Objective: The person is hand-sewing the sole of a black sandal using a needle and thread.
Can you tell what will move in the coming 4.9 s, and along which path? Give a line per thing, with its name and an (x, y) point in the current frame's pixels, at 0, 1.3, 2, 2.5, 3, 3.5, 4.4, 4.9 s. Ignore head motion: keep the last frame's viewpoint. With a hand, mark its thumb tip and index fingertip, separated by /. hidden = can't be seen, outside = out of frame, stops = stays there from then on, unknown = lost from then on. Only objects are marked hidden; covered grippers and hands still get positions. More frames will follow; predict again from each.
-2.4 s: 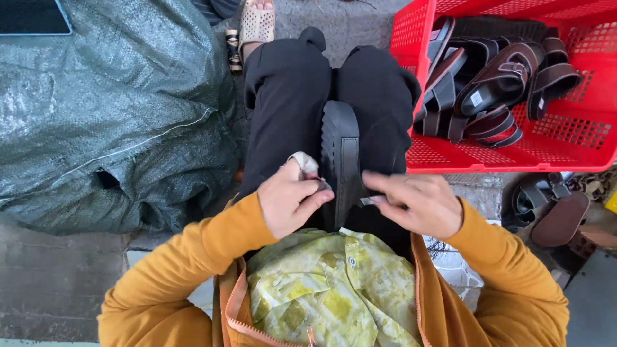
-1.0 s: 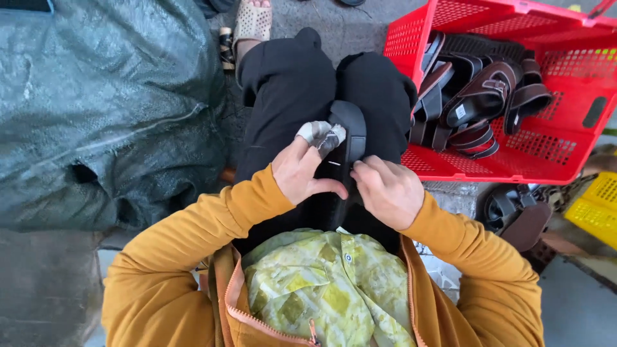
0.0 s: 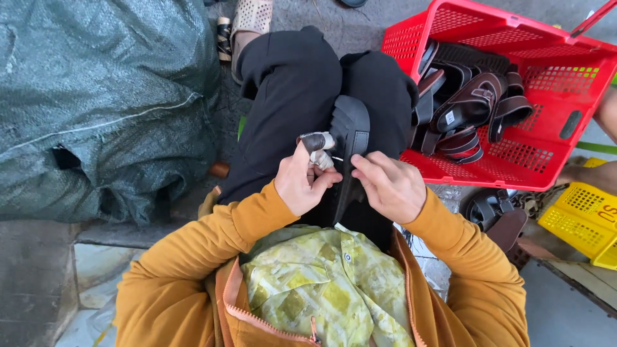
wooden-handled sewing awl: (361, 166) (468, 178) (385, 167) (378, 164) (366, 165) (402, 189) (426, 174) (384, 177)
black sewing thread: hidden hidden (323, 139) (310, 143) (296, 147) (283, 150) (369, 168) (341, 102)
left hand: (337, 174)/(328, 146) (347, 200)/(312, 174) (293, 64)/(292, 38) (355, 177)/(339, 134) (330, 175)/(337, 161) (360, 178)/(358, 178) (337, 190)/(313, 160) outside/(335, 36)
right hand: (359, 174)/(352, 160) (481, 181)/(491, 142) (389, 172)/(365, 157) (373, 171)/(359, 157) (359, 173)/(364, 159) (407, 194)/(389, 180) (430, 174)/(416, 139) (373, 169)/(366, 159)

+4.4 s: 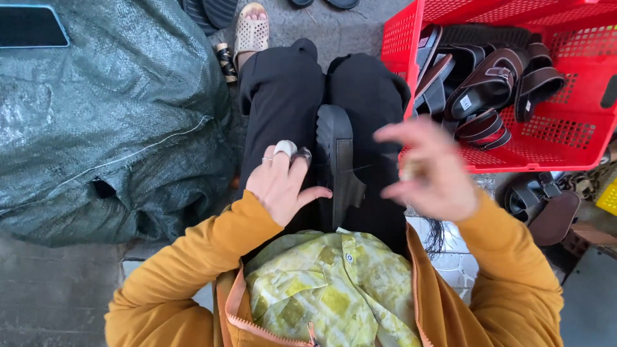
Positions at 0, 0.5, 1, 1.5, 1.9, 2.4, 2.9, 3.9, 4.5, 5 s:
black sandal: (338, 166) (337, 159) (336, 161) (333, 158) (334, 158) (335, 158) (337, 159) (334, 147) (333, 143) (339, 141)
wooden-handled sewing awl: (413, 171) (373, 176) (369, 158) (353, 157) (375, 163) (380, 190) (388, 186) (367, 147) (354, 145) (442, 131)
black sewing thread: (357, 169) (315, 109) (265, 130) (267, 142) (268, 152) (269, 165) (266, 148) (259, 114) hidden hidden
left hand: (331, 194)/(303, 166) (284, 10)/(301, 46) (337, 172)/(320, 138) (322, 180)/(308, 170) (330, 165)/(322, 145) (338, 190)/(327, 191) (321, 152)/(329, 160) (339, 156)/(314, 131) (320, 164)/(311, 157) (348, 155)/(341, 139)
right hand: (415, 170)/(400, 135) (362, 169)/(354, 160) (375, 166)/(350, 153) (353, 166)/(347, 154) (375, 170)/(354, 156) (374, 182)/(367, 178) (371, 178)/(362, 171) (376, 153)/(349, 142) (352, 154)/(348, 137) (425, 153)/(393, 136)

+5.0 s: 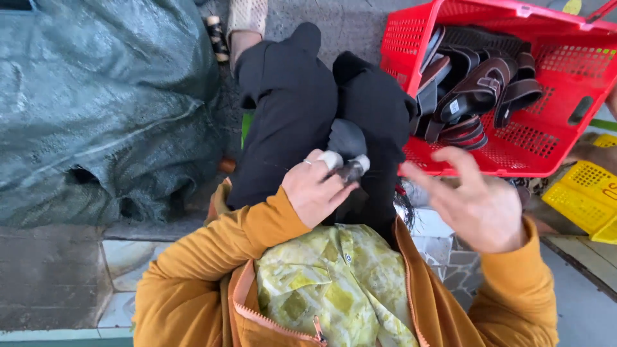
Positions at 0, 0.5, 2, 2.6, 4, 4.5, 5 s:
black sandal: (349, 170) (350, 169) (350, 169) (347, 170) (355, 182) (368, 185) (365, 178)
wooden-handled sewing awl: (447, 176) (577, 185) (385, 170) (368, 166) hidden (390, 192) (406, 222)
black sewing thread: hidden (280, 163) (281, 133) hidden hidden hidden hidden
left hand: (357, 184)/(351, 169) (346, 204)/(333, 202) (356, 179)/(339, 149) (346, 184)/(325, 171) (359, 180)/(345, 160) (364, 190)/(359, 180) (361, 210)/(343, 179)
right hand: (426, 186)/(399, 169) (513, 186)/(522, 166) (388, 176)/(366, 161) (364, 174)/(362, 162) (408, 182)/(388, 166) (384, 197)/(379, 191) (402, 224)/(392, 215)

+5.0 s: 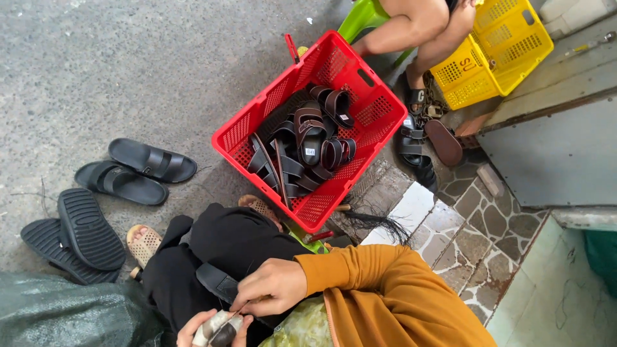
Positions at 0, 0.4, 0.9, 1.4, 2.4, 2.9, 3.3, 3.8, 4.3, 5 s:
black sandal: (231, 293) (239, 293) (223, 302) (209, 302) (222, 290) (240, 286) (232, 287) (227, 285) (232, 288) (210, 289)
wooden-handled sewing awl: (249, 303) (314, 182) (254, 283) (224, 275) hidden hidden hidden (251, 270) (273, 220) (227, 269)
left hand: (252, 313)/(216, 311) (236, 305)/(212, 308) (134, 297)/(173, 289) (197, 302)/(173, 289) (216, 328)/(211, 313) (223, 297)/(204, 298) (234, 290)/(226, 290) (241, 300)/(230, 304) (231, 293)/(209, 306) (110, 250)/(126, 265)
right hand: (243, 309)/(234, 310) (311, 162)/(307, 142) (241, 287)/(232, 292) (231, 272)/(212, 282) (233, 276)/(225, 278) (242, 270)/(221, 274) (257, 283)/(229, 285) (242, 284)/(229, 283) (264, 220)/(243, 189) (228, 272)/(213, 272)

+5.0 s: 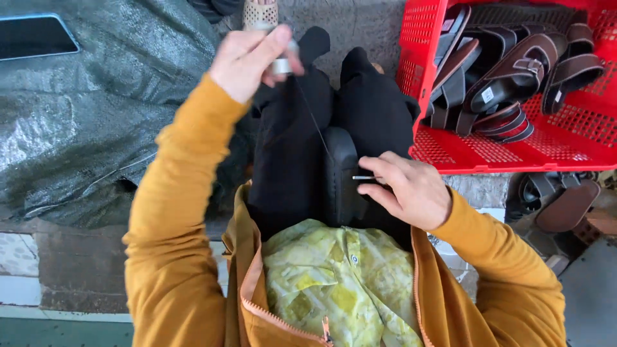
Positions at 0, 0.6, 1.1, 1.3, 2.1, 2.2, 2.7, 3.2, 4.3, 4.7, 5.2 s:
black sandal: (341, 176) (338, 186) (338, 184) (340, 185) (337, 185) (337, 180) (341, 183) (337, 186) (354, 193) stops
wooden-handled sewing awl: (374, 178) (375, 183) (363, 179) (358, 177) (352, 178) (355, 175) (351, 184) (347, 223) (379, 228) (378, 184) (473, 208)
black sewing thread: (313, 118) (267, 153) (262, 154) (262, 156) (263, 163) (263, 164) (265, 171) (268, 179) hidden hidden hidden
left hand: (289, 30)/(285, 63) (343, 192)/(324, 155) (340, 193)/(322, 159) (340, 198)/(315, 162) (335, 195)/(312, 169) (334, 193)/(311, 174) (328, 191)/(323, 166) (343, 201)/(334, 186) (340, 190)/(331, 176) (336, 186)/(326, 170) (305, 153)/(282, 138)
right hand: (371, 180)/(358, 166) (379, 186)/(352, 175) (364, 189)/(352, 172) (359, 183)/(353, 171) (360, 184)/(342, 173) (358, 185)/(349, 173) (358, 192)/(350, 180) (356, 222)/(340, 218) (373, 229)/(375, 227) (379, 189)/(376, 186) (457, 186)/(467, 164)

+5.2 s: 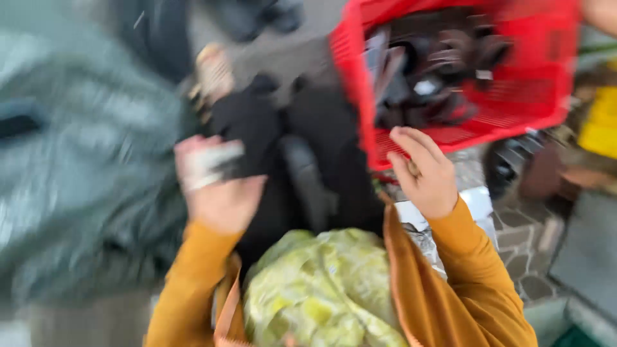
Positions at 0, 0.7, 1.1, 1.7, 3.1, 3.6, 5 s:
black sandal: (308, 183) (301, 180) (313, 178) (320, 189) (300, 191) (302, 185) (347, 177)
wooden-handled sewing awl: (411, 168) (335, 185) hidden hidden hidden (335, 190) (414, 179)
red thread snips: (384, 178) (384, 178) (384, 178) hidden (318, 168) (331, 163) (373, 162)
left hand: (261, 164)/(237, 155) (292, 189)/(261, 183) (255, 166)/(237, 137) (325, 179)/(309, 169) (299, 171)/(291, 166) (288, 183)/(275, 171) (249, 175)/(235, 153)
right hand: (392, 154)/(392, 132) (320, 178)/(310, 175) (421, 155)/(422, 145) (389, 183)/(390, 179) (312, 175)/(313, 162) (320, 177)/(315, 161) (374, 187)/(380, 180)

